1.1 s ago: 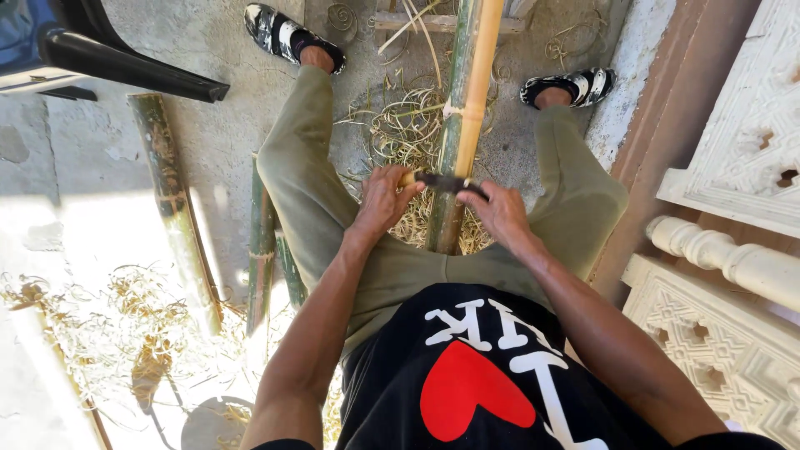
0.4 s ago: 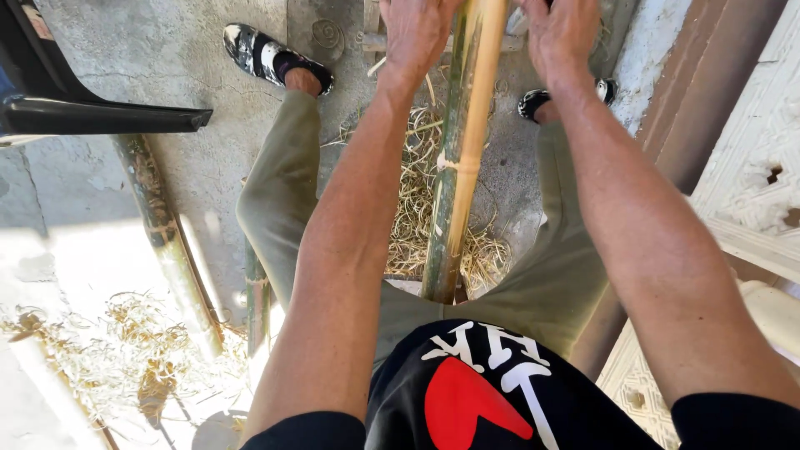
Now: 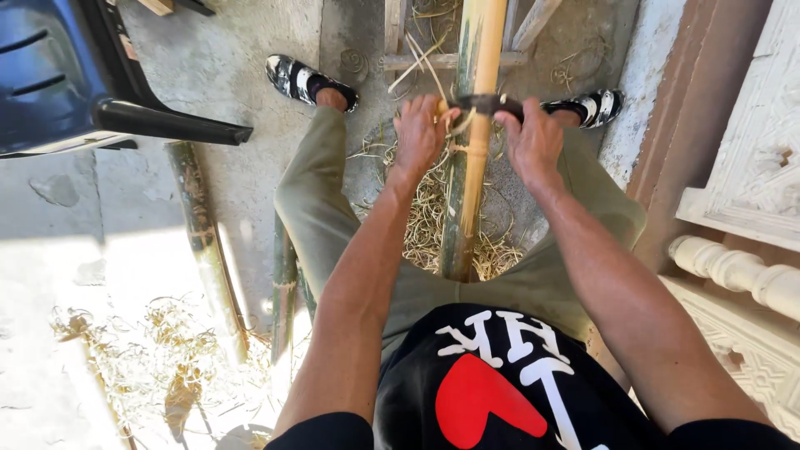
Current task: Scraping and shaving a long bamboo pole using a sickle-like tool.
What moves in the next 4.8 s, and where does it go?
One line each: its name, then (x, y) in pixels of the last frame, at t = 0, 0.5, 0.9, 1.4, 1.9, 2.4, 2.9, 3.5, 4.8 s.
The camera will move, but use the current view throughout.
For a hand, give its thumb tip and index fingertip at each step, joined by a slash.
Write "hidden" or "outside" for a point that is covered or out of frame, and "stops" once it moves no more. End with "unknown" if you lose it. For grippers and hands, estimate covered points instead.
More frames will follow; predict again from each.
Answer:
curved sickle with wooden handle: (478, 105) (457, 223) (481, 55) (484, 30) (463, 156) (459, 120) (456, 140) (453, 163) (397, 205)
left hand: (456, 111)/(443, 107) (440, 218)/(428, 217) (461, 65)/(444, 67) (466, 42)/(451, 40) (444, 167)/(432, 157) (439, 126)/(426, 120) unknown
right hand: (494, 112)/(521, 117) (479, 223)/(497, 225) (503, 66)/(520, 69) (510, 38)/(530, 42) (482, 170)/(508, 174) (482, 128)/(500, 134) outside (471, 176)/(496, 177) (439, 200)/(471, 195)

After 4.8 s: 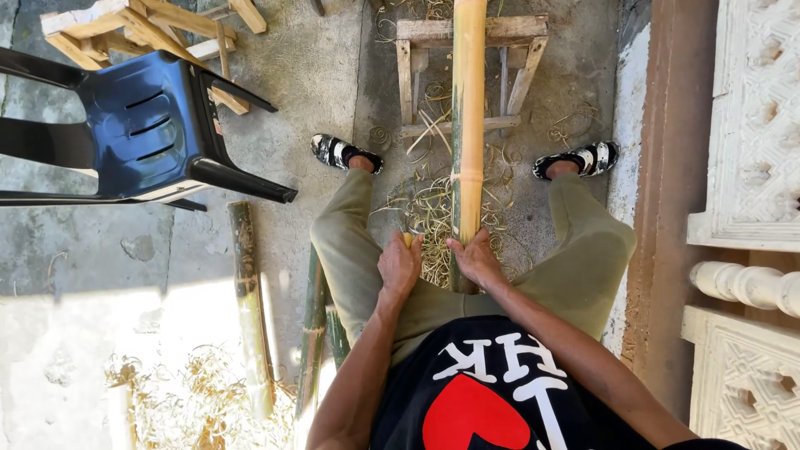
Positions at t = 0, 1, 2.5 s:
curved sickle with wooden handle: (410, 238) (330, 174) (329, 216)
long partly shaved bamboo pole: (468, 140) (461, 143) (464, 159)
left hand: (423, 238)/(406, 242) (341, 211)/(328, 220) (348, 243)/(339, 250)
right hand: (448, 236)/(479, 234) (438, 237)/(480, 232) (439, 228)/(468, 222)

